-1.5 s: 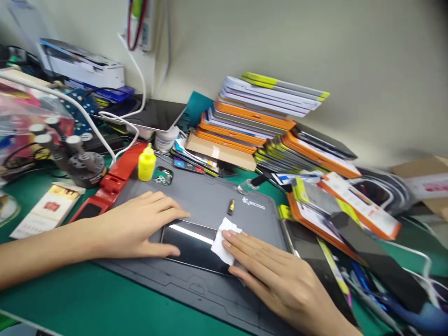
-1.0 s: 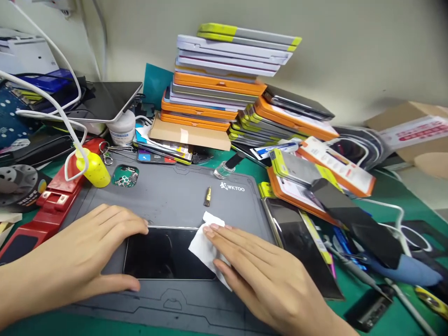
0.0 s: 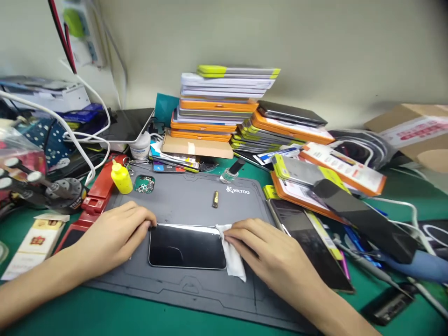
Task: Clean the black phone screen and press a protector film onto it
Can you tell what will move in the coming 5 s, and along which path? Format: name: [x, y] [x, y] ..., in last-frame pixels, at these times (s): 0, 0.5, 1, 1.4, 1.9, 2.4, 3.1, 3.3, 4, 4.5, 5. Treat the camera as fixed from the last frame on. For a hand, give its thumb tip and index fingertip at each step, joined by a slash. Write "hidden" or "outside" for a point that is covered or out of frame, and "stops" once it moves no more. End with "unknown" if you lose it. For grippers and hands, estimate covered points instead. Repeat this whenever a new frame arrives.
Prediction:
white cleaning cloth: [232, 250] [225, 255] [227, 257] [227, 275] [229, 275] [231, 276] [226, 269] [222, 257] [209, 243] [217, 242] [203, 269]
left hand: [146, 222]/[150, 228] [147, 219]/[149, 224] [148, 221]/[148, 226] [143, 223]/[139, 234] [143, 227]/[142, 236] [144, 226]/[140, 236] [144, 225]/[140, 235] [145, 225]/[141, 235] [145, 225]/[142, 233] [142, 224]/[144, 232] [146, 222]/[148, 229]
right hand: [232, 236]/[226, 238] [223, 244]/[212, 238] [228, 250]/[214, 242] [235, 283]/[219, 268] unknown

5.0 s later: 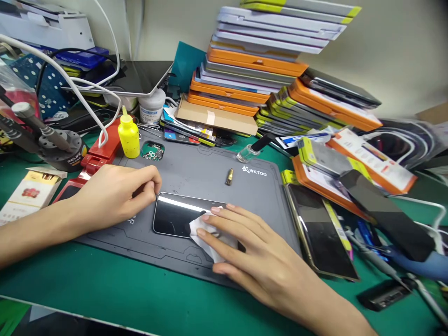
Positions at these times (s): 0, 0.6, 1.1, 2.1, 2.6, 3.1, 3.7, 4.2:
white cleaning cloth: [210, 237] [190, 235] [191, 239] [209, 248] [210, 249] [211, 250] [210, 250] [234, 231]
left hand: [151, 185]/[153, 193] [152, 186]/[152, 193] [153, 186]/[153, 192] [156, 200]/[163, 191] [164, 238]/[174, 202] [162, 232]/[174, 214] [165, 236]/[169, 211] [164, 233]/[170, 209]
right hand: [217, 260]/[199, 235] [195, 260]/[180, 238] [201, 253]/[186, 238] [220, 239]/[209, 238] [228, 250]/[209, 242] [237, 260]/[211, 246] [235, 259]/[211, 245] [253, 228]/[238, 222]

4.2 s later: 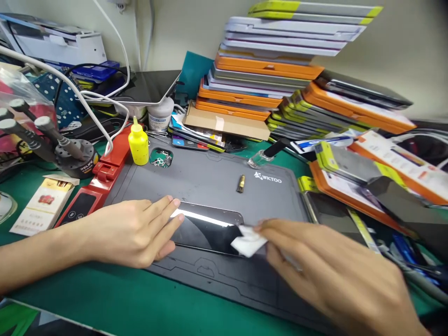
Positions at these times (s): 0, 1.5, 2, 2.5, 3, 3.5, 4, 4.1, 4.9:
white cleaning cloth: [249, 242] [294, 207] stops
right hand: [271, 241]/[253, 233] [242, 245]/[244, 205] [240, 248]/[242, 206] [241, 247]/[241, 207] [241, 244]/[244, 207] [243, 244]/[244, 207] [243, 247]/[242, 209] [244, 246]/[242, 209] [241, 249]/[242, 210]

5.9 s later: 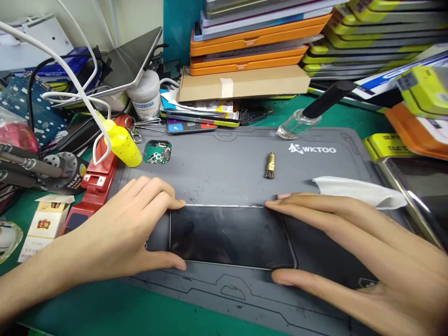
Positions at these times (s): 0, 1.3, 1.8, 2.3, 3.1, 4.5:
black smartphone: [230, 237] [215, 232] [215, 232] [215, 232] [226, 234] [222, 234]
right hand: [274, 262]/[268, 206] [270, 269]/[272, 203] [272, 269]/[272, 203] [272, 266]/[272, 205] [274, 261]/[268, 209] [272, 274]/[263, 209]

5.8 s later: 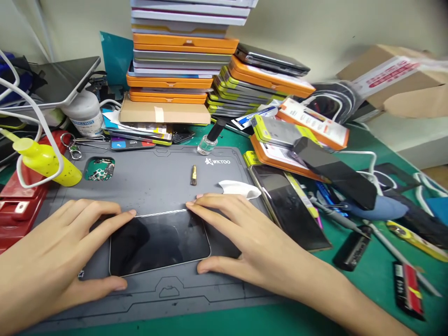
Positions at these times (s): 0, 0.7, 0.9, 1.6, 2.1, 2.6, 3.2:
white cleaning cloth: [239, 189] [239, 189] [239, 189] [239, 189] [239, 189] [232, 194] [189, 216]
left hand: [118, 266]/[134, 216] [122, 274]/[135, 216] [124, 273]/[135, 216] [125, 272]/[134, 219] [125, 271]/[134, 219] [126, 271]/[133, 221] [130, 275]/[131, 229]
right hand: [195, 267]/[185, 208] [196, 266]/[188, 209] [196, 267]/[188, 210] [197, 298]/[187, 231] [224, 206]/[220, 195] [232, 205]/[229, 204] [193, 237]/[168, 223]

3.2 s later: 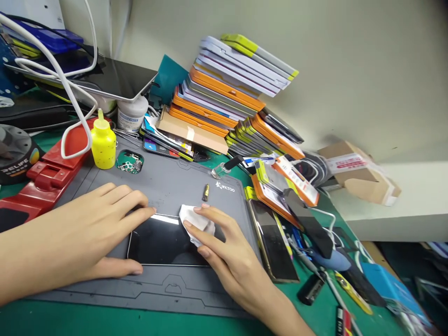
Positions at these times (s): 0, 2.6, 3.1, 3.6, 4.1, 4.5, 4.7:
white cleaning cloth: [196, 224] [214, 252] [211, 260] [206, 263] [199, 261] [191, 256] [206, 253]
right hand: [203, 242]/[185, 224] [236, 269]/[213, 265] [231, 273]/[208, 269] [224, 272]/[200, 265] [211, 272]/[190, 264] [205, 266]/[185, 262] [211, 262]/[200, 258]

